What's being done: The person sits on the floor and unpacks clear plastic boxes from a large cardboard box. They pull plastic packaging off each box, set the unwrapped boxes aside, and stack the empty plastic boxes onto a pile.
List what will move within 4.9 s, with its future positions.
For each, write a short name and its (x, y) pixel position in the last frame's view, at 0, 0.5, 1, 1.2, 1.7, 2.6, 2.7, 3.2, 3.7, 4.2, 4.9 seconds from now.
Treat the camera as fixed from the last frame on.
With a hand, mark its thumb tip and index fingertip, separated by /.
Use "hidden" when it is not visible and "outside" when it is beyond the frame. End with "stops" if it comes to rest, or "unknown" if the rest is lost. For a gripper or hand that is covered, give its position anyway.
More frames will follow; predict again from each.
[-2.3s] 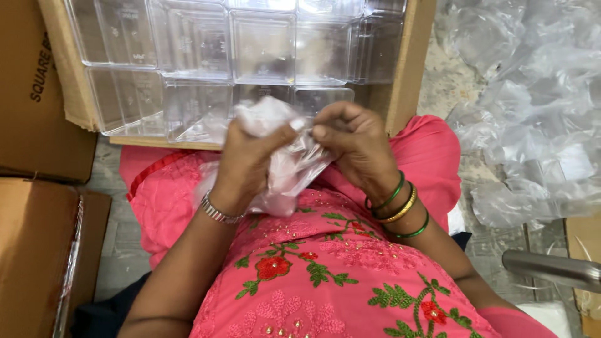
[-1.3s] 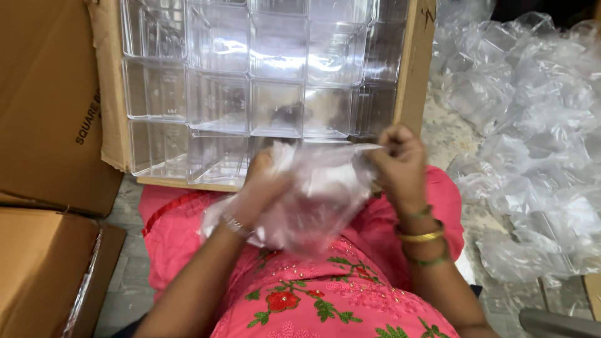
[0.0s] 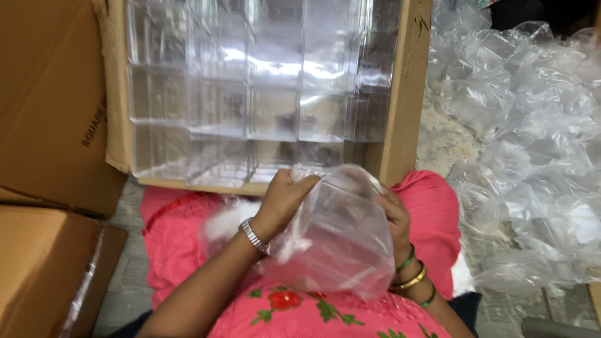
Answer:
bunch of thin plastic bags: (249, 216) (232, 211) (164, 223) (158, 222) (165, 217) (229, 218) (226, 219) (230, 209) (261, 205) (253, 211) (250, 211)
clear plastic bag: (333, 233) (455, 159) (482, 175) (482, 175) hidden hidden hidden hidden hidden hidden hidden
clear square plastic box: (347, 207) (456, 163) (494, 176) hidden hidden hidden hidden hidden hidden hidden hidden
clear square plastic box: hidden (324, 161) (324, 161) (324, 161) (324, 161) (324, 161) (324, 161) (324, 161) (314, 190) (306, 181) (304, 185)
clear plastic lid: hidden hidden hidden hidden (265, 161) (334, 209) (336, 200) (334, 165) (325, 177) (315, 176) (305, 181)
left hand: (322, 174)/(319, 188) (308, 166)/(301, 155) (227, 173)/(191, 146) (214, 167)/(199, 156) (153, 174)/(158, 174) (319, 196)/(316, 192) (311, 194)/(309, 185) (304, 165)/(298, 171) (292, 161)/(308, 161) (301, 174)/(306, 151) (299, 174)/(303, 150)
right hand: (371, 197)/(347, 182) (494, 171)/(472, 147) (516, 171)/(527, 170) (418, 137)/(421, 129) (271, 180)/(261, 176) (302, 251)/(327, 175) (317, 225)/(334, 167) (344, 172)/(373, 143) (339, 185)/(362, 152) (326, 211)/(343, 153) (310, 225)/(327, 150)

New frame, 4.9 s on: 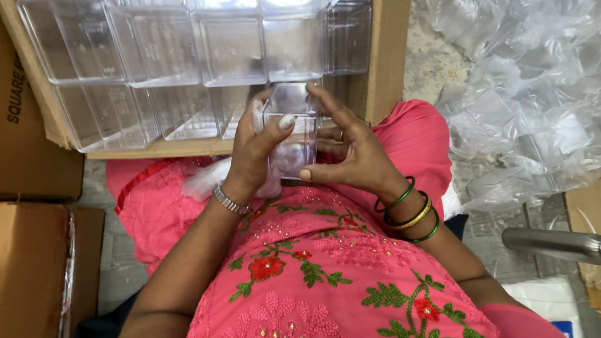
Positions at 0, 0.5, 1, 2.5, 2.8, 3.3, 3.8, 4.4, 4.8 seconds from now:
bunch of thin plastic bags: (235, 169) (246, 168) (248, 143) (253, 154) (195, 168) (245, 172) (220, 169) (218, 166) (227, 158)
clear square plastic box: (290, 131) (295, 125) (314, 104) (314, 104) (314, 104) (317, 122) (339, 147) (479, 107) (496, 84)
clear plastic lid: (290, 127) (297, 118) (313, 96) (313, 96) (313, 96) (317, 115) (340, 142) (479, 104) hidden
clear plastic bag: hidden hidden hidden (294, 155) (284, 157) (262, 85) (330, 162) (482, 99) (499, 78)
left hand: (283, 119)/(284, 91) (280, 107)/(281, 84) (249, 97)/(257, 77) (269, 116)/(279, 120) (283, 152)/(285, 156) (275, 114)/(283, 111) (297, 109)/(300, 113) (274, 111)/(260, 103) (244, 102)/(248, 101)
right hand: (304, 175)/(313, 86) (302, 165)/(314, 77) (283, 136)/(305, 91) (331, 133)/(331, 144) (371, 100)/(389, 86) (356, 101)/(348, 83) (331, 149)/(305, 136) (498, 103)/(503, 97) (482, 43)/(548, 32)

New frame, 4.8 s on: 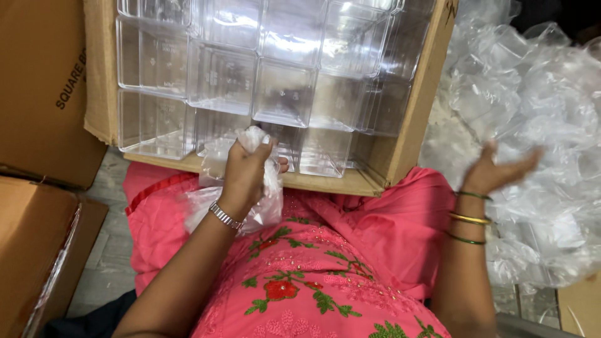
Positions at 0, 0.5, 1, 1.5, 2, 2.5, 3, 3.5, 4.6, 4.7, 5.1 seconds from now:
bunch of thin plastic bags: (242, 188) (252, 191) (240, 198) (285, 198) (286, 200) (266, 207) (269, 204) (236, 197) (240, 175) (237, 178) (247, 193)
clear square plastic box: (284, 92) (279, 99) (334, 164) (340, 155) (340, 155) (340, 155) (323, 176) (346, 230) hidden hidden hidden
clear plastic bag: hidden hidden hidden (312, 193) (309, 199) (325, 199) (309, 122) (332, 270) hidden hidden hidden
clear square plastic box: hidden hidden hidden hidden hidden hidden hidden hidden (282, 93) (282, 93) (277, 139)
left hand: (272, 141)/(274, 140) (272, 147)/(278, 140) (306, 163)/(303, 149) (298, 168)/(295, 154) (295, 156)/(294, 160) (279, 168)/(284, 154) (288, 143)/(291, 147) (323, 173)/(315, 174) (218, 111)/(221, 113) (215, 112)/(216, 106) (246, 142)/(248, 154)
right hand: (493, 135)/(553, 140) (265, 106)/(278, 68) (343, 166)/(363, 136) (336, 173)/(336, 164) (340, 169)/(332, 179) (393, 159)/(406, 144) (367, 158)/(367, 138) (329, 225)/(314, 214) (326, 129)/(328, 112) (262, 101)/(273, 71) (292, 138)/(308, 114)

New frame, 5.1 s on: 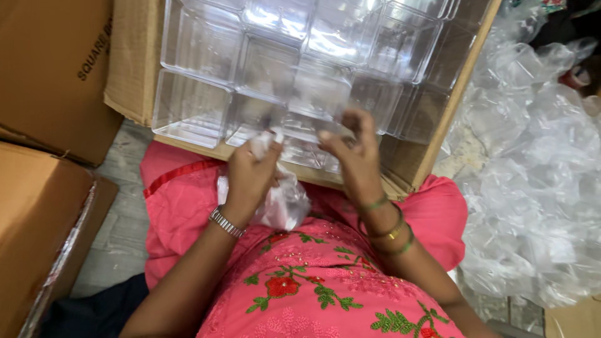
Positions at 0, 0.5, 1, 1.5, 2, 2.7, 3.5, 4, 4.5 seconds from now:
bunch of thin plastic bags: (274, 188) (334, 192) (341, 206) (327, 211) (283, 179) (289, 172) (320, 197) (323, 178) (310, 161)
clear square plastic box: (310, 136) (368, 161) (368, 161) (368, 161) (340, 144) (352, 189) (481, 210) hidden hidden
clear plastic bag: hidden hidden (363, 204) (354, 215) (304, 191) (328, 194) (487, 205) hidden hidden
left hand: (279, 136)/(277, 149) (356, 145)/(363, 137) (357, 178)/(349, 172) (328, 173)/(331, 174) (291, 130)/(288, 132) (314, 141)/(307, 151) (344, 163)/(335, 165) (324, 121)/(325, 120) (322, 80)/(301, 55)
right hand: (327, 137)/(342, 115) (350, 190)/(363, 178) (379, 180)/(389, 175) (402, 176)/(393, 190) (361, 154)/(362, 134) (358, 176)/(335, 163) (506, 214)/(516, 215) (480, 140)/(496, 130) (375, 80)/(382, 48)

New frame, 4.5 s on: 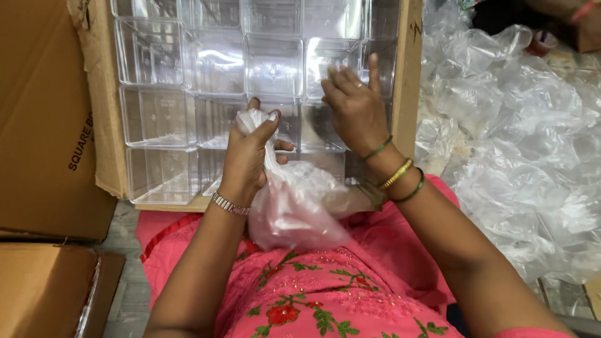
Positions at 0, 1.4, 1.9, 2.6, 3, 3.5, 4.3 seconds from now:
bunch of thin plastic bags: (286, 192) (277, 226) (300, 212) (294, 228) (297, 226) (273, 230) (305, 232)
clear square plastic box: (331, 70) (323, 175) (320, 182) (320, 182) (320, 182) (320, 182) (342, 210)
clear plastic bag: hidden hidden hidden (317, 207) (314, 217) (316, 204) (321, 174)
left hand: (274, 118)/(255, 99) (290, 170)/(289, 176) (311, 151)/(317, 155) (301, 206)/(299, 195) (297, 193)/(299, 188) (270, 197)/(269, 200) (299, 193)/(303, 197)
right hand: (329, 103)/(323, 75) (317, 210)/(324, 165) (357, 187)/(376, 159) (344, 191)/(340, 165) (335, 205)/(330, 200) (365, 185)/(374, 178) (357, 174)/(339, 166)

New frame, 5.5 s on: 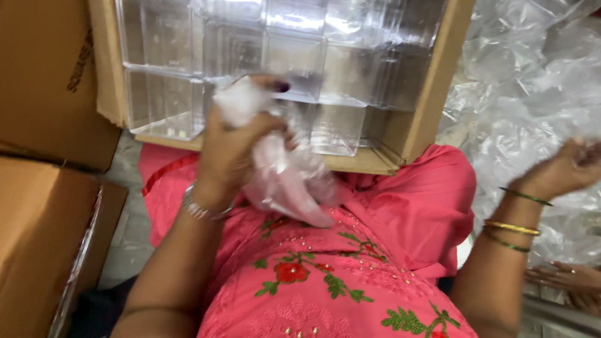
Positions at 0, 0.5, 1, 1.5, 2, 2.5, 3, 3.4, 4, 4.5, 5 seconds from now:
bunch of thin plastic bags: (277, 160) (280, 162) (290, 160) (292, 158) (294, 157) (293, 167) (282, 171) (278, 173) (276, 149) (269, 156) (239, 182)
clear plastic bag: hidden hidden (308, 136) (315, 140) (321, 142) (314, 158) (302, 172) (300, 178) (295, 141) (285, 147) (350, 181)
clear square plastic box: (336, 130) (336, 130) (336, 130) (336, 130) (336, 130) (336, 130) (336, 130) (336, 130) (327, 112) (321, 99) (353, 150)
left hand: (274, 111)/(276, 86) (285, 112)/(273, 100) (287, 119)/(283, 102) (291, 128)/(275, 117) (296, 125)/(283, 116) (284, 123)/(288, 133) (271, 121)/(277, 126) (276, 132)/(282, 134) (253, 71)/(249, 73) (257, 74)/(271, 77) (310, 111)/(315, 111)
right hand: (547, 118)/(572, 120) (328, 125)/(326, 117) (321, 127)/(321, 117) (344, 110)/(337, 103) (354, 113)/(354, 103) (341, 121)/(342, 131) (349, 124)/(340, 141) (353, 128)/(343, 147) (343, 55)/(351, 37) (341, 83)/(333, 61) (373, 140)/(337, 139)

